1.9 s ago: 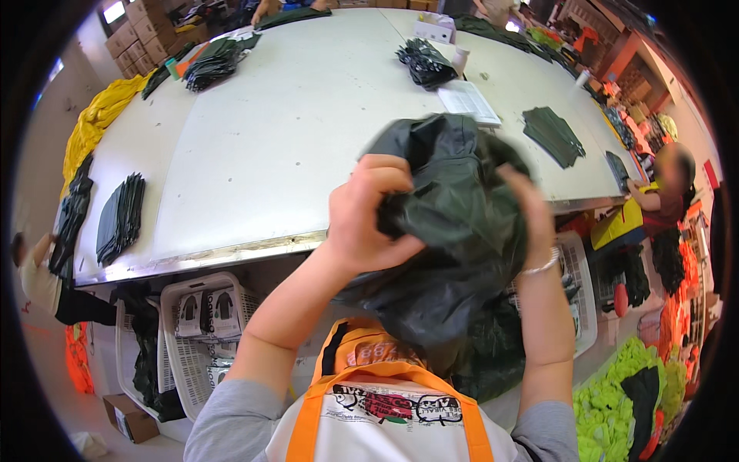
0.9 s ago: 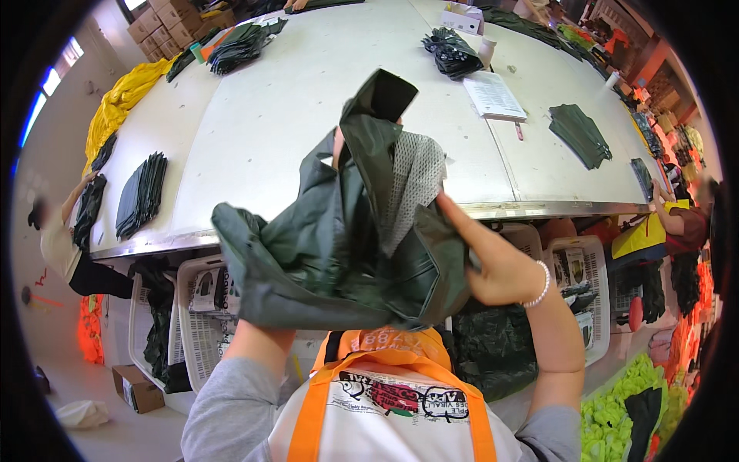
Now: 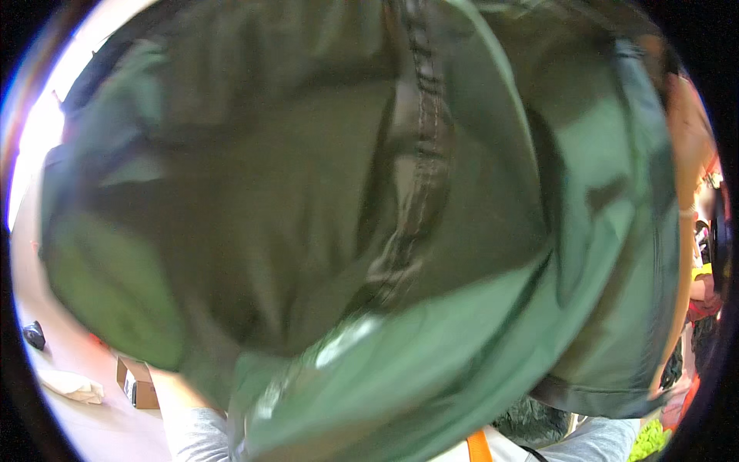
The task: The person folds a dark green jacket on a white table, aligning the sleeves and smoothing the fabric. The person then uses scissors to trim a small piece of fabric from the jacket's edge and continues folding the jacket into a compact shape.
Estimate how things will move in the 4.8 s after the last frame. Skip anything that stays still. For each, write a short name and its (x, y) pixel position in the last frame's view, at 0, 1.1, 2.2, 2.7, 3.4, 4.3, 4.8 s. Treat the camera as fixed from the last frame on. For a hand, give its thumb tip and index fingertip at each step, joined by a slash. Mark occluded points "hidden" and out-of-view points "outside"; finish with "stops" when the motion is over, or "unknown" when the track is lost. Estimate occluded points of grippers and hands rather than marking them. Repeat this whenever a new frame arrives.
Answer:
dark green jacket: (369, 219) (401, 220) (399, 228) (386, 213) (400, 229) (406, 218) (407, 230)
left hand: (158, 75)/(135, 95) (341, 189)/(328, 179) (381, 224)/(384, 227) (408, 188)/(415, 192) (339, 203)/(336, 198) (391, 227)/(389, 219) (349, 212)/(339, 203)
right hand: (670, 90)/(669, 68) (456, 177)/(465, 176) (468, 193)/(470, 184) (395, 243)/(397, 250) (454, 215)/(451, 209) (439, 202)/(437, 193) (406, 255)/(403, 235)

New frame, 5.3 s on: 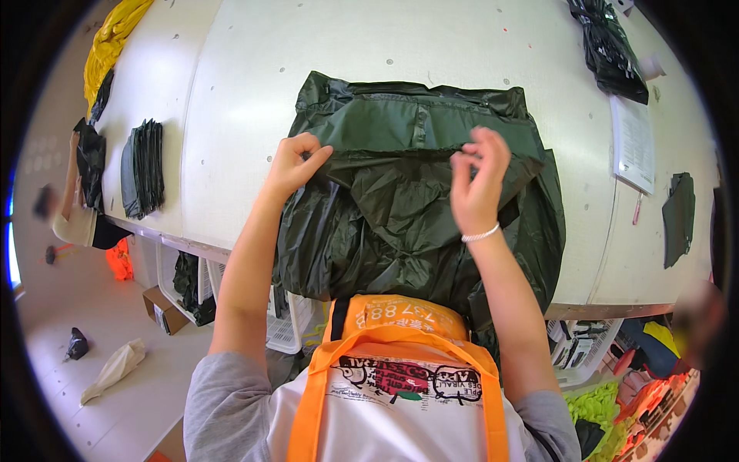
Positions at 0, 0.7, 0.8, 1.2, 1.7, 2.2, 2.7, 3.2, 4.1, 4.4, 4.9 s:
dark green jacket: (418, 202) (433, 197) (443, 202) (456, 181) (454, 185) (451, 184) (449, 187) (448, 189) (427, 195) stops
small pink-handled thread scissors: (636, 209) (636, 209) (636, 209) (637, 211) (624, 185) (547, 130) (543, 129) (545, 130) (552, 127) (505, 102) (497, 101)
left hand: (328, 151)/(313, 158) (420, 202)/(434, 170) (425, 213)/(439, 183) (463, 151)/(473, 138) (509, 131)/(507, 126) (512, 129)/(510, 127) (513, 129)/(513, 125) (512, 123)/(510, 121) (485, 63)/(486, 71) (492, 60)/(493, 68) (498, 66)/(498, 75)
right hand: (456, 154)/(474, 137) (426, 205)/(441, 171) (445, 198)/(448, 182) (636, 216)/(641, 221) (624, 190)/(616, 188) (536, 146)/(538, 134) (532, 144)/(535, 135) (533, 144)/(535, 135) (540, 139)/(543, 130) (495, 122)/(499, 114) (490, 121)/(494, 114)

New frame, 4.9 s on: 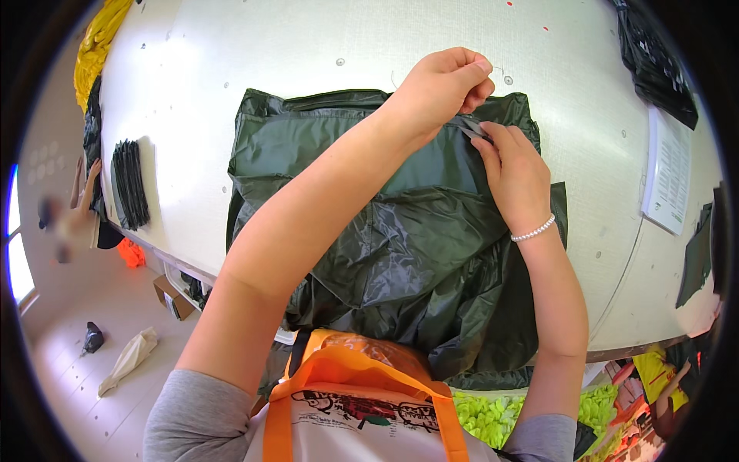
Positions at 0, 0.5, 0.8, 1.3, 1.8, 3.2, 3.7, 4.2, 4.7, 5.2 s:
dark green jacket: (398, 225) (398, 225) (395, 226) (396, 226) (387, 228) (387, 228) (376, 231) (357, 242) (371, 233) (369, 234)
small pink-handled thread scissors: (477, 132) (488, 132) (488, 136) (489, 139) (401, 122) (614, 211) (608, 238) stops
left hand: (488, 64)/(489, 77) (426, 121)/(425, 105) (422, 116)/(421, 111) (411, 107)/(408, 106) (375, 87)/(374, 91) (222, 287)/(206, 272) (274, 184)/(275, 176) (365, 209)/(379, 174) (368, 211)/(375, 196) (366, 253)/(374, 229)
right hand: (477, 143)/(485, 132) (489, 140)/(495, 132) (488, 145)/(495, 137) (488, 146)/(496, 139) (407, 131)/(420, 122) (612, 212)/(620, 207) (482, 217)/(486, 210) (377, 232)/(375, 212) (391, 238)/(406, 238) (422, 120)/(415, 111)

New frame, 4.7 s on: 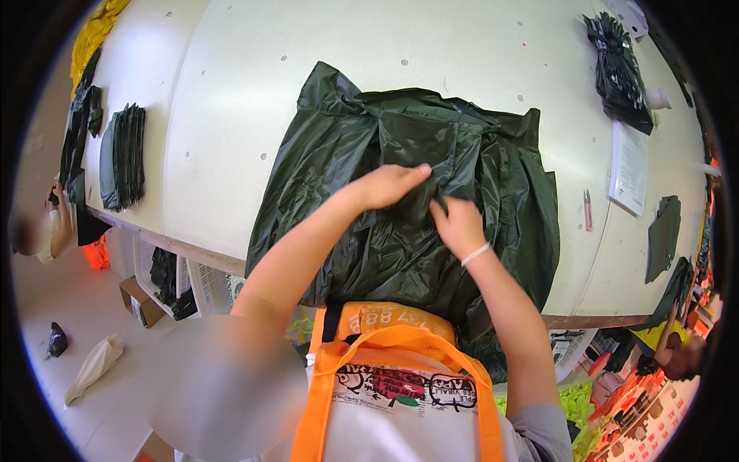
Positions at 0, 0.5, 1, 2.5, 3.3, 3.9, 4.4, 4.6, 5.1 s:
dark green jacket: (406, 208) (409, 206) (409, 199) (412, 201) (414, 206) (412, 205) (419, 201) (413, 198) (420, 202)
left hand: (422, 180)/(419, 174) (406, 223)/(416, 201) (410, 220)/(418, 202) (409, 165)/(415, 149) (410, 141)/(416, 132) (424, 112)/(421, 98) (415, 88)/(420, 82) (419, 103)/(426, 97) (447, 127)/(450, 100)
right hand: (430, 210)/(438, 212) (472, 116)/(467, 109) (450, 126)/(442, 125) (432, 168)/(438, 146) (432, 151)/(438, 137) (435, 136)/(437, 121) (435, 129)/(439, 125) (437, 110)/(447, 114) (496, 124)/(499, 106)

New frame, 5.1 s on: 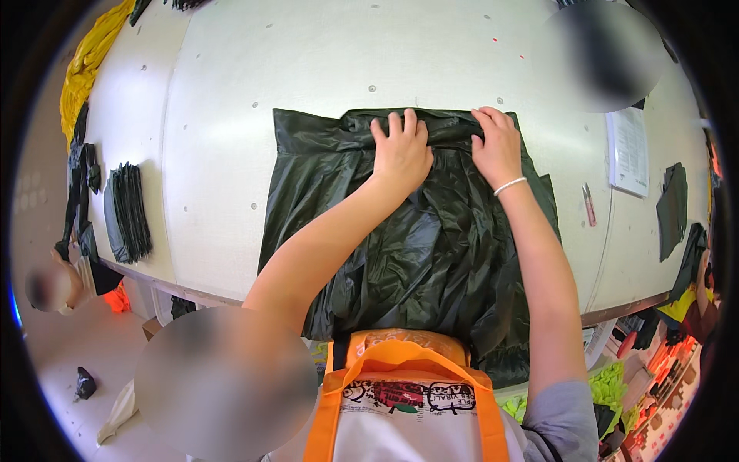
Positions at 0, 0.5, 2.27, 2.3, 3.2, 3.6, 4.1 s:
small pink-handled thread scissors: (589, 204) (589, 204) (589, 204) (589, 204) (589, 204) (583, 197) (384, 115)
left hand: (424, 148)/(422, 119) (467, 140)/(459, 134) (369, 118)/(360, 123) (368, 116)/(358, 121) (308, 130)/(273, 121) (350, 131)/(347, 123) (347, 119)/(346, 120)
right hand: (475, 134)/(475, 113) (479, 136)/(481, 131) (500, 136)/(505, 138) (501, 135)/(505, 137) (551, 156)/(561, 145) (585, 206)/(589, 202) (400, 117)/(419, 116)

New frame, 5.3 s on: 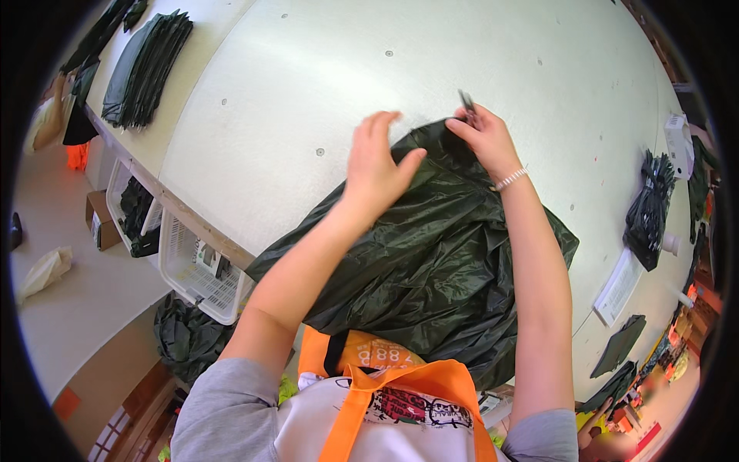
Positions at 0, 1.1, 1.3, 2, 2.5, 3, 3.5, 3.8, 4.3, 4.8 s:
dark green jacket: (427, 254) (437, 311) (432, 317) (443, 320) (444, 320) (435, 315) (486, 301) (492, 292) (515, 304) (508, 301)
small pink-handled thread scissors: (470, 111) (516, 342) (506, 377) (492, 378) (489, 373) (494, 354) (571, 280) (579, 272) (599, 307) (585, 311)
left hand: (414, 146)/(397, 117) (464, 275)/(463, 257) (465, 276)/(459, 269) (463, 281)/(458, 282) (464, 287)/(460, 293) (462, 278)/(459, 280) (495, 220)/(518, 173) (558, 250)/(579, 209) (567, 276)/(579, 271) (532, 253)/(543, 247)
right hand: (446, 122)/(452, 121) (495, 276)/(495, 273) (510, 320)/(515, 303) (484, 327)/(507, 323) (485, 322)/(503, 320) (481, 311)/(498, 309) (559, 271)/(561, 266) (557, 259)/(557, 253) (577, 286)/(583, 290) (576, 305)/(580, 306)

